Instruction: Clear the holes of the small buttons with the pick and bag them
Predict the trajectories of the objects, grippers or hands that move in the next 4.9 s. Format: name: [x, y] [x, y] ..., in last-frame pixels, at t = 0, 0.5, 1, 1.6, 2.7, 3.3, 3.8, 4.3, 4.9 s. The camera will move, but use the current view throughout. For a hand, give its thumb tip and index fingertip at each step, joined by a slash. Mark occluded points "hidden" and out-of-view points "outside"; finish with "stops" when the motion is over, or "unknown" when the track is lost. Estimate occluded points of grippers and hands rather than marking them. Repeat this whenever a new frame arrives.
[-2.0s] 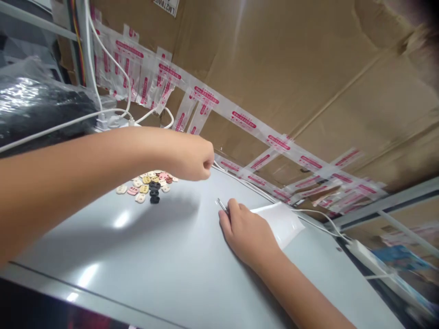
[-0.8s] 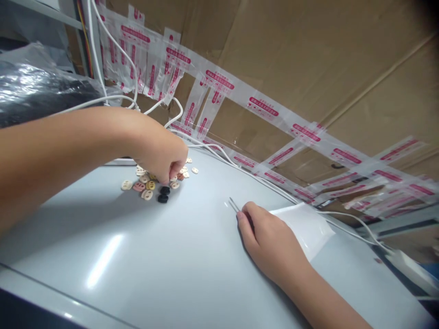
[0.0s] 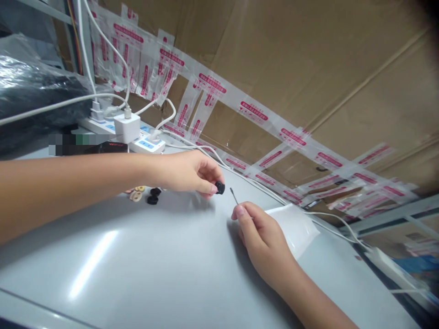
red-handled metal pick: [236, 200] [230, 205] [230, 205] [233, 212] [259, 209] [260, 210] [239, 202] [237, 206] [237, 205]
small black button: [220, 188] [221, 190] [223, 192] [224, 194] [236, 207] [235, 206] [226, 191] stops
left hand: [217, 194]/[224, 191] [216, 195]/[226, 188] [217, 199]/[228, 189] [224, 204]/[230, 196] [234, 215]/[248, 216] [231, 213]/[245, 212] [226, 201]/[236, 193] [220, 202]/[235, 195] [226, 203]/[236, 195]
right hand: [238, 208]/[236, 226] [233, 211]/[227, 230] [232, 213]/[226, 229] [236, 220]/[239, 240] [238, 208]/[242, 221] [242, 206]/[243, 220] [239, 211]/[236, 232] [236, 214]/[233, 233] [237, 214]/[231, 231]

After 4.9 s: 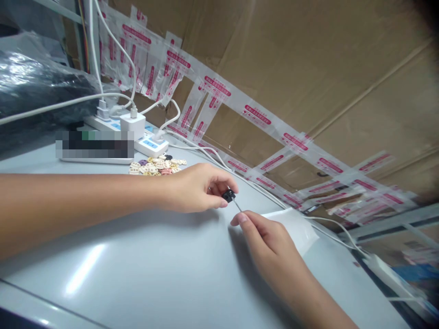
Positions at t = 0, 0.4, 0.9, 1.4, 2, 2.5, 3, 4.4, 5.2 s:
red-handled metal pick: [239, 207] [239, 210] [236, 214] [244, 212] [263, 212] [260, 215] [260, 215] [265, 216] [260, 217]
small black button: [228, 195] [230, 197] [226, 204] [228, 198] [229, 197] [222, 198] [223, 199] [222, 197] [219, 199]
left hand: [228, 205]/[238, 197] [228, 206]/[239, 199] [221, 207]/[232, 210] [225, 206]/[234, 203] [234, 209]/[237, 201] [239, 208]/[227, 212] [234, 216]/[227, 216] [240, 220]/[231, 216] [235, 214]/[226, 217]
right hand: [239, 215]/[232, 233] [237, 214]/[230, 239] [236, 222]/[235, 248] [237, 218]/[250, 244] [240, 206]/[241, 216] [236, 211]/[237, 217] [238, 211]/[236, 217] [240, 213]/[239, 222] [237, 212]/[238, 222]

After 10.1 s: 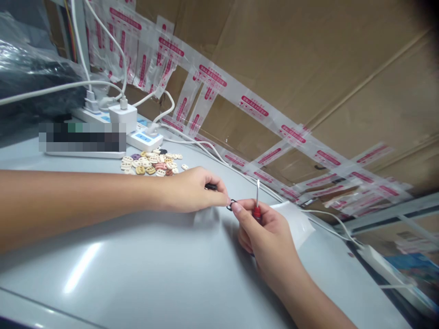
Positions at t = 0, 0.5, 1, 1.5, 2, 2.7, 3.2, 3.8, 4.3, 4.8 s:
red-handled metal pick: [257, 208] [251, 212] [252, 202] [256, 202] [254, 202] [255, 199] [256, 203] [258, 207] stops
left hand: [232, 204]/[226, 206] [224, 216]/[218, 215] [231, 205]/[229, 206] [241, 203]/[235, 203] [228, 201]/[235, 206] [239, 206]/[238, 203] [224, 198]/[234, 205] [232, 197]/[231, 199] [233, 202]/[231, 203] [226, 187]/[232, 188]
right hand: [234, 203]/[234, 212] [226, 211]/[226, 220] [233, 203]/[237, 214] [242, 198]/[241, 211] [238, 199]/[236, 210] [241, 198]/[241, 211] [238, 199]/[236, 211] [239, 198]/[234, 207] [234, 201]/[232, 207] [236, 197]/[236, 206]

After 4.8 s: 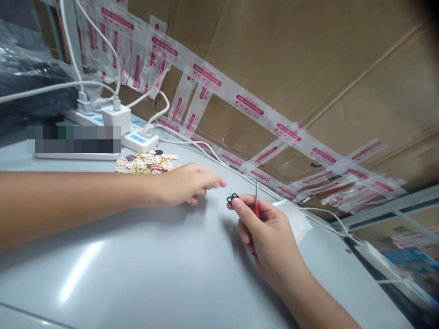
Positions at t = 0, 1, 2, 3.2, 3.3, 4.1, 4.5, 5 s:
small black button: [212, 187] [225, 193] [228, 198] [227, 199] [225, 200] [228, 203] [226, 205] [228, 207]
left hand: [221, 187]/[228, 188] [225, 194]/[229, 189] [224, 204]/[230, 192] [221, 206]/[240, 203] [220, 204]/[241, 203] [219, 208]/[231, 213] [222, 209]/[229, 213] [226, 215]/[233, 210]
right hand: [231, 197]/[232, 206] [227, 200]/[229, 210] [228, 200]/[229, 213] [224, 204]/[227, 212] [228, 203]/[228, 211] [232, 204]/[232, 213] [230, 208]/[234, 215] [231, 208]/[236, 217]

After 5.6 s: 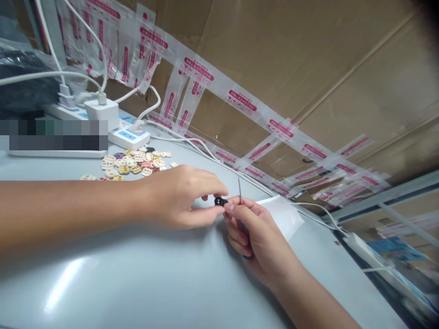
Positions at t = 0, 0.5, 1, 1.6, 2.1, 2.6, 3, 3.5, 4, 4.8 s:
red-handled metal pick: [241, 200] [238, 202] [238, 201] [238, 201] [268, 204] [269, 224] [267, 219] [320, 200] [284, 227] [233, 188]
small black button: [220, 201] [219, 208] [218, 208] [218, 205] [256, 214] [260, 231] hidden hidden hidden hidden
small white plastic bag: [283, 217] [283, 217] [283, 217] [283, 217] [260, 229] [263, 223] [263, 216] [300, 204] [265, 221] [284, 219]
left hand: [217, 209]/[226, 205] [218, 211]/[223, 215] [218, 212]/[221, 216] [217, 215]/[223, 208] [199, 206]/[205, 213] [198, 206]/[197, 213] [196, 208]/[194, 215] [197, 207]/[196, 215] [200, 168]/[201, 174] unknown
right hand: [224, 205]/[230, 213] [221, 208]/[229, 217] [221, 209]/[229, 218] [222, 200]/[226, 211] [256, 212]/[257, 215] [259, 228]/[261, 240] [264, 223]/[269, 234] [311, 205]/[307, 205] [273, 225]/[269, 228] [228, 191]/[225, 209]

